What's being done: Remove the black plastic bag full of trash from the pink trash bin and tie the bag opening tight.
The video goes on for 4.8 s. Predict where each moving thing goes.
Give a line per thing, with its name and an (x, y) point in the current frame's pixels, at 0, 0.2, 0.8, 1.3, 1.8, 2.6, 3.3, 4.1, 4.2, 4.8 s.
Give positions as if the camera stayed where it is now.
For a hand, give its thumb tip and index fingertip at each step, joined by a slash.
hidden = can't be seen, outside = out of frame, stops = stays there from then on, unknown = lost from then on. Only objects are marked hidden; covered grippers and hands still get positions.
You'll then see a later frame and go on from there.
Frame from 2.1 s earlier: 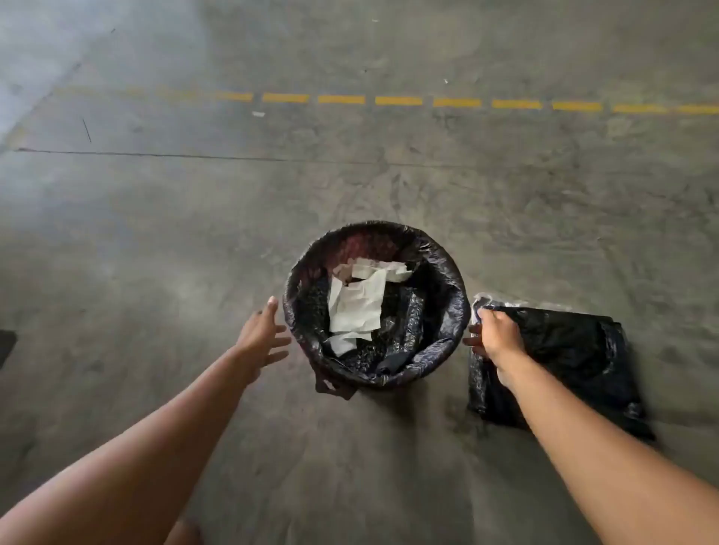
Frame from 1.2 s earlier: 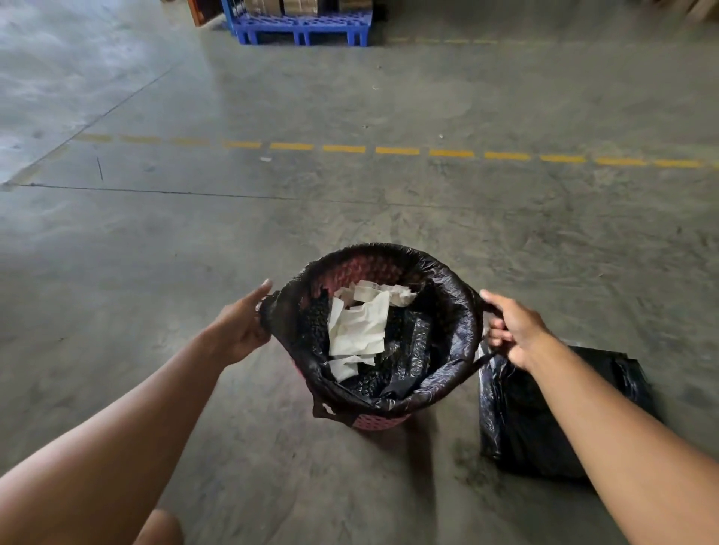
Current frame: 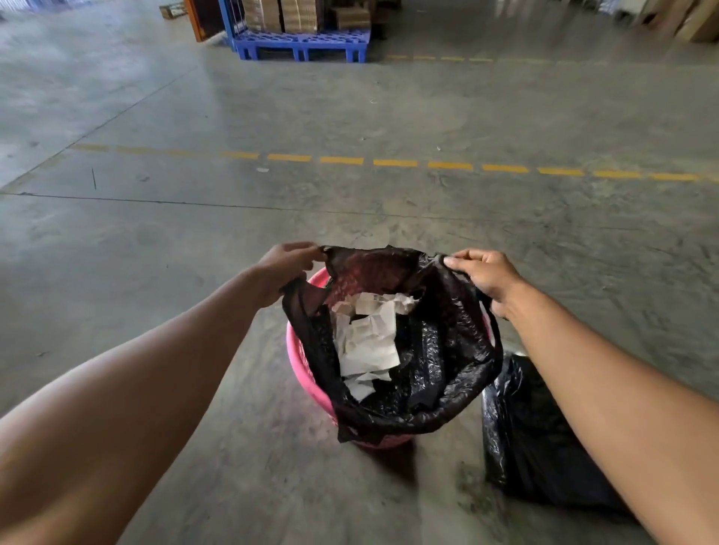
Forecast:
filled black trash bag: (391, 343) (391, 348) (386, 357) (386, 343) (394, 336) (394, 356) (385, 353) (377, 364) (372, 366) (382, 378)
left hand: (323, 254)/(325, 259) (301, 277)/(299, 278) (309, 365)/(297, 364) (288, 300)/(285, 302) (325, 227)/(322, 244) (398, 274)/(418, 277) (384, 257)/(402, 279) (351, 256)/(377, 273) (361, 257)/(383, 280) (370, 335)/(374, 329)
right hand: (442, 265)/(447, 264) (454, 283)/(456, 283) (479, 388)/(500, 387) (490, 297)/(495, 280) (467, 212)/(469, 238) (407, 255)/(390, 253) (390, 267)/(393, 263) (373, 303)/(390, 308) (373, 329)/(387, 335) (385, 286)/(369, 293)

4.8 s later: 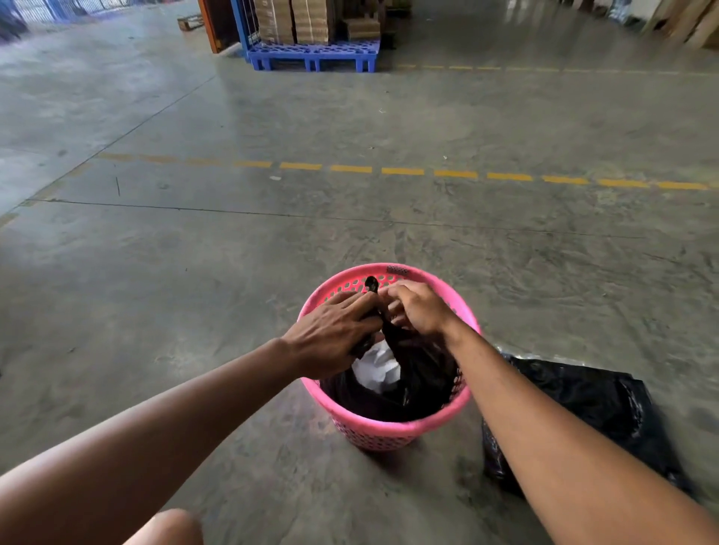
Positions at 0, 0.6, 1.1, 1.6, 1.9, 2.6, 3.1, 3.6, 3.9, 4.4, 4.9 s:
filled black trash bag: (385, 373) (394, 362) (390, 363) (394, 371) (390, 368) (391, 369) (392, 369) (389, 368) (383, 370) (376, 371) (371, 361)
left hand: (375, 334)/(379, 329) (361, 349)/(359, 360) (334, 350)/(331, 362) (371, 302)/(385, 323) (383, 321)/(378, 300) (405, 306)/(407, 311) (391, 294)/(393, 320) (346, 295)/(370, 300) (390, 307)/(387, 298) (362, 316)/(379, 311) (358, 311)/(376, 304)
right hand: (389, 291)/(375, 296) (439, 292)/(433, 301) (456, 286)/(450, 297) (417, 263)/(416, 273) (420, 272)/(419, 281) (390, 292)/(393, 294) (427, 296)/(421, 289) (429, 368)/(423, 361) (394, 355)/(402, 335) (387, 337)/(387, 332) (388, 342)/(393, 332)

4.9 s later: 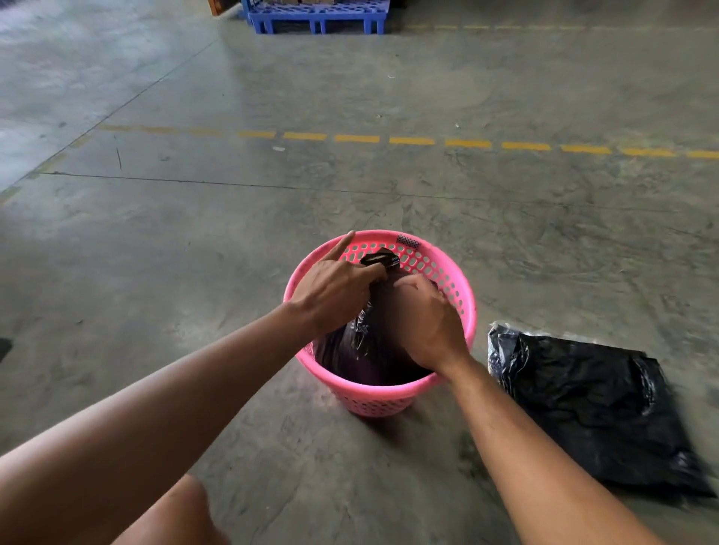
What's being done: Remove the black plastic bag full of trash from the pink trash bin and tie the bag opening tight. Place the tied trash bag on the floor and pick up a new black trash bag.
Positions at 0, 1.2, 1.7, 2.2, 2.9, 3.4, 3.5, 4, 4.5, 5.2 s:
filled black trash bag: (371, 335) (370, 334) (372, 333) (379, 318) (125, 170) (202, 345) (216, 349) (185, 340) stops
new black trash bag: (595, 410) (595, 410) (595, 410) (595, 410) (595, 410) (595, 410) (595, 410) (595, 410) (595, 410) (679, 421)
left hand: (360, 284)/(378, 276) (328, 304)/(335, 303) (366, 325)/(369, 281) (375, 260)/(379, 246) (127, 88)/(130, 94) (214, 293)/(212, 287) (239, 319)/(228, 316) (351, 214)/(344, 204) (560, 431)/(546, 421) (527, 427)/(522, 414)
right hand: (391, 316)/(396, 306) (402, 307)/(405, 308) (437, 298)/(449, 279) (466, 325)/(473, 326) (461, 321)/(469, 326) (464, 323)/(474, 326) (463, 322)/(474, 326) (548, 298)/(541, 321) (695, 480)/(689, 490) (674, 482)/(680, 480)

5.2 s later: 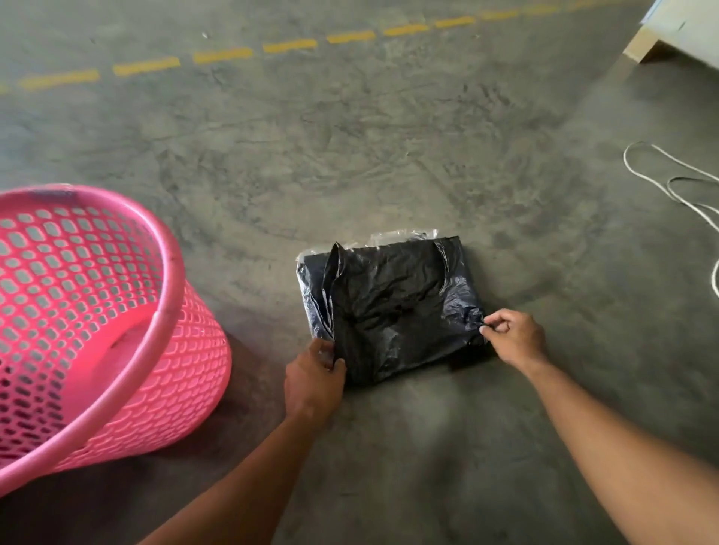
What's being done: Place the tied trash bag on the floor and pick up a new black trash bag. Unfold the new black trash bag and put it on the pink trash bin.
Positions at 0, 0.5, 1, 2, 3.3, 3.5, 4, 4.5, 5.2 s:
new black trash bag: (399, 309) hidden outside outside outside outside outside hidden hidden
left hand: (341, 360)/(335, 348) (285, 212)/(292, 208) outside outside outside outside outside outside outside
right hand: (480, 334)/(483, 330) (481, 195)/(481, 198) outside outside (60, 220)/(70, 196) (62, 253)/(81, 247) (163, 194)/(104, 142) outside outside

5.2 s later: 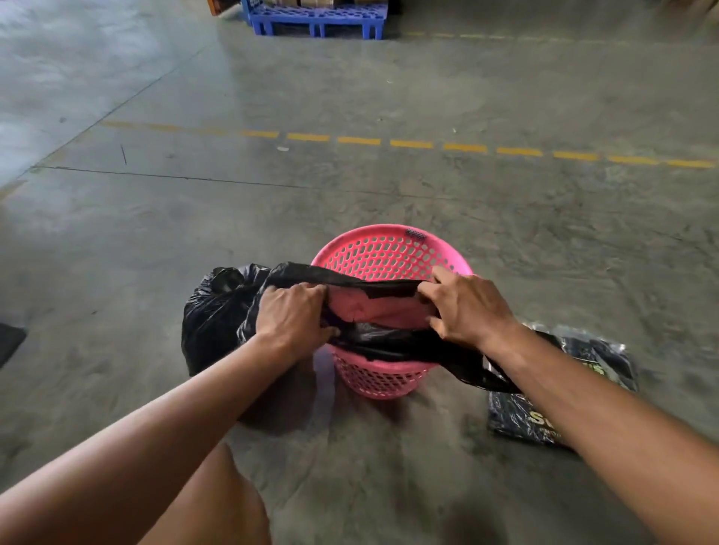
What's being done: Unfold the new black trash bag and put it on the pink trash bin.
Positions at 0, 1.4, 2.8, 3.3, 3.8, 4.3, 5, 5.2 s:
new black trash bag: (380, 320) (383, 331) (389, 284) (393, 288) (395, 291) (391, 292) (386, 297) (394, 303)
left hand: (344, 330)/(327, 300) (287, 331)/(301, 296) (312, 248)/(307, 232) (297, 280)/(310, 278) (297, 307)/(304, 287) (285, 330)/(319, 309) (312, 349)/(310, 347) (318, 360)/(312, 362)
right hand: (424, 325)/(425, 300) (516, 337)/(497, 323) (474, 260)/(470, 230) (482, 293)/(476, 298) (498, 316)/(490, 317) (462, 318)/(499, 289) (460, 343)/(460, 333) (471, 370)/(472, 367)

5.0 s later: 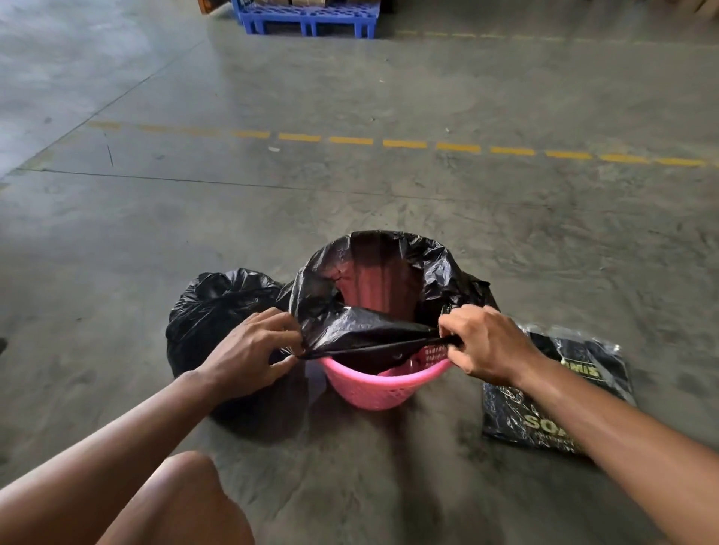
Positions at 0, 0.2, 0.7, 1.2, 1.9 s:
new black trash bag: (376, 303) (385, 309) (381, 312) (376, 313) (389, 314)
left hand: (300, 358)/(298, 356) (307, 369)/(300, 372) (309, 381)/(309, 379) (281, 375)/(289, 369) (314, 313)/(308, 300)
right hand: (453, 349)/(452, 339) (464, 378)/(465, 374) (453, 421)/(447, 384) (473, 385)/(469, 394) (473, 316)/(479, 326)

